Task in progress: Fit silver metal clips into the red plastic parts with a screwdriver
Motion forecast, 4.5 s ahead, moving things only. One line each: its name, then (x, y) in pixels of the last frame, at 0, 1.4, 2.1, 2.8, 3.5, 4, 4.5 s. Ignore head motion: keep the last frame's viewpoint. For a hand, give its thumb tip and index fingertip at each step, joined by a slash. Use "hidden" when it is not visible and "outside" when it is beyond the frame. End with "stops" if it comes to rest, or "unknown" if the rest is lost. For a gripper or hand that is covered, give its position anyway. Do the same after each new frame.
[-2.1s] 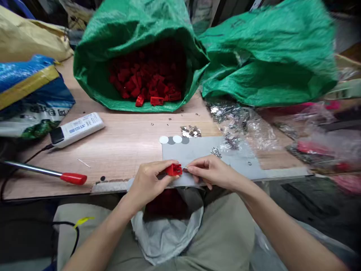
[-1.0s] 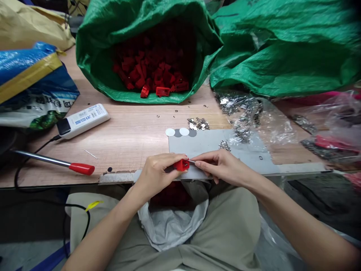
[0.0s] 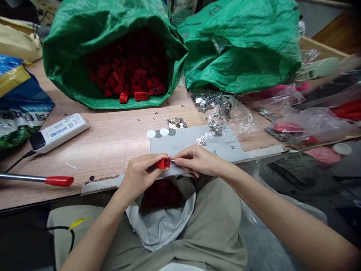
small yellow-handled screwdriver: (175, 160) (146, 172) (144, 168) (144, 95) (160, 156) (190, 126) (173, 150)
red plastic part: (164, 163) (129, 159) (131, 152) hidden hidden hidden hidden
red plastic part: (141, 96) (141, 96) (141, 96) (140, 94) (147, 154) (153, 155) (153, 156)
left hand: (165, 166)/(171, 158) (122, 146)/(131, 159) (118, 145)/(130, 158) (180, 201)/(180, 186) (148, 156)/(148, 138) (156, 159)/(155, 150) (155, 159)/(158, 147)
right hand: (173, 161)/(169, 165) (142, 165)/(130, 148) (140, 155)/(138, 146) (142, 98)/(140, 91) (146, 154)/(155, 163) (185, 124)/(181, 127) (163, 151)/(161, 150)

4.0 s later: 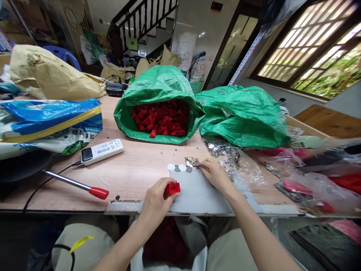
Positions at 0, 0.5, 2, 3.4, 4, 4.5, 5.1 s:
small yellow-handled screwdriver: (204, 168) (192, 187) (190, 194) (187, 186) (216, 189) (213, 179) (207, 185)
red plastic part: (173, 188) (173, 189) (175, 191) (177, 194) stops
left hand: (175, 192)/(176, 184) (176, 192)/(179, 181) (178, 196)/(179, 188) (180, 197)/(180, 191) (184, 200)/(181, 193) (183, 199)/(184, 193) (183, 199)/(184, 192)
right hand: (200, 166)/(196, 167) (183, 186)/(180, 185) (183, 192)/(179, 194) (183, 186)/(186, 198) (204, 186)/(203, 186) (214, 184)/(215, 188) (200, 183)/(199, 183)

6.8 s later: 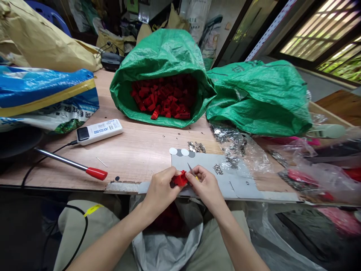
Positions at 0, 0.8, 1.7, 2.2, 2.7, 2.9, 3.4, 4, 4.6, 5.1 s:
small yellow-handled screwdriver: (193, 172) (197, 180) (201, 183) (200, 183) (197, 184) (197, 184) (199, 177) (178, 179) (186, 131) (190, 114)
red plastic part: (180, 180) (183, 182) (183, 182) (184, 181) (185, 182) (185, 182) (175, 165) (160, 166) (160, 171) hidden
left hand: (180, 181)/(181, 180) (180, 183)/(187, 181) (180, 184)/(189, 178) (184, 184)/(187, 179) (184, 184)/(188, 181) (185, 185)/(188, 181) (174, 159)/(169, 162) (162, 157)/(159, 170) (156, 160)/(172, 163) (199, 244)/(196, 219)
right hand: (184, 171)/(191, 177) (196, 179)/(190, 183) (196, 181)/(187, 182) (196, 181)/(187, 180) (194, 181)/(187, 183) (193, 181)/(188, 183) (199, 180)/(192, 166) (177, 176)/(164, 163) (181, 138)/(180, 130) (188, 116)/(188, 117)

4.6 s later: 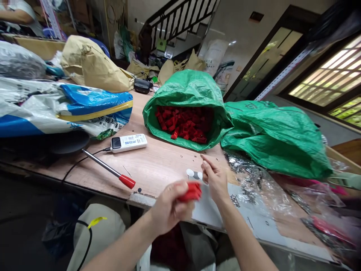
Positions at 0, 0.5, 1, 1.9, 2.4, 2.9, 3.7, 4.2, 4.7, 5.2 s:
small yellow-handled screwdriver: (206, 156) (207, 139) (205, 144) (208, 203) (212, 172) (228, 184) (235, 184) (229, 186) (231, 189) (213, 198)
red plastic part: (200, 140) (200, 140) (201, 142) (193, 187) (192, 191) (192, 190) (192, 192) (192, 194) (193, 194) (194, 197)
left hand: (188, 181)/(201, 186) outside/(210, 255) (221, 233)/(222, 227) (199, 199)/(196, 181) (199, 199)/(201, 190) (198, 198)/(197, 188) (197, 198)/(197, 189) (198, 199)/(198, 191) (197, 201)/(197, 192) (198, 204)/(199, 196)
right hand: (203, 162)/(199, 154) (205, 142)/(205, 142) (203, 144)/(204, 145) (200, 198)/(195, 200) (211, 173)/(210, 174) (220, 183)/(220, 187) (227, 180)/(225, 176) (223, 183)/(220, 180) (224, 187)/(222, 188) (203, 197)/(203, 196)

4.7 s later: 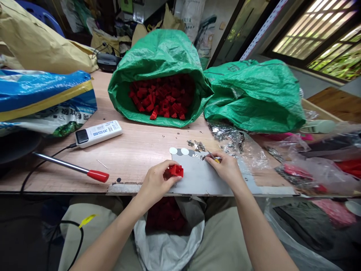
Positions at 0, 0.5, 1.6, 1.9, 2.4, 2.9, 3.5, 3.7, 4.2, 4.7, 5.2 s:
small yellow-handled screwdriver: (214, 157) (195, 170) (191, 168) (194, 170) (226, 172) (225, 170) (225, 181) (223, 179) (202, 177) (194, 171) (194, 172)
red plastic part: (176, 171) (177, 173) (179, 176) (182, 178) (184, 181) (183, 180) (182, 179) stops
left hand: (180, 177)/(179, 168) (181, 179)/(181, 171) (182, 180)/(183, 173) (185, 183)/(185, 175) (185, 185)/(187, 177) (183, 184)/(188, 176) (184, 183)/(187, 176) (184, 183)/(186, 176) (184, 183)/(187, 176) (182, 183)/(187, 176) (184, 182)/(184, 177)
right hand: (207, 157)/(206, 158) (185, 171)/(186, 170) (186, 171)/(191, 178) (187, 175)/(184, 176) (215, 169)/(214, 169) (217, 169)/(217, 170) (215, 176)/(218, 179) (214, 175)/(215, 179) (191, 178)/(194, 181) (187, 173)/(193, 179) (185, 171)/(189, 177)

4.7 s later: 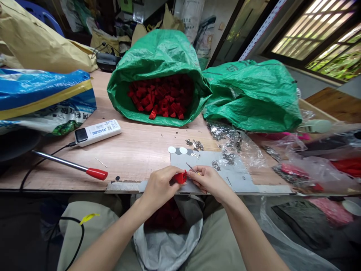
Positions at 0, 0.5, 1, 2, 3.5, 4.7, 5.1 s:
small yellow-handled screwdriver: (193, 169) (193, 171) (195, 174) (197, 179) (198, 179) (179, 186) (170, 182)
red plastic part: (180, 178) (179, 176) (181, 173) (182, 176) (183, 175) (163, 171) (160, 166)
left hand: (181, 181)/(185, 174) (182, 179)/(182, 175) (184, 178)/(184, 169) (182, 180)/(187, 172) (185, 179)/(188, 172) (165, 162)/(165, 173) (161, 159)/(159, 169)
right hand: (185, 171)/(192, 177) (183, 169)/(187, 175) (196, 174)/(189, 177) (195, 180)/(186, 176) (193, 177)/(188, 179) (177, 186)/(165, 167) (174, 179)/(160, 163)

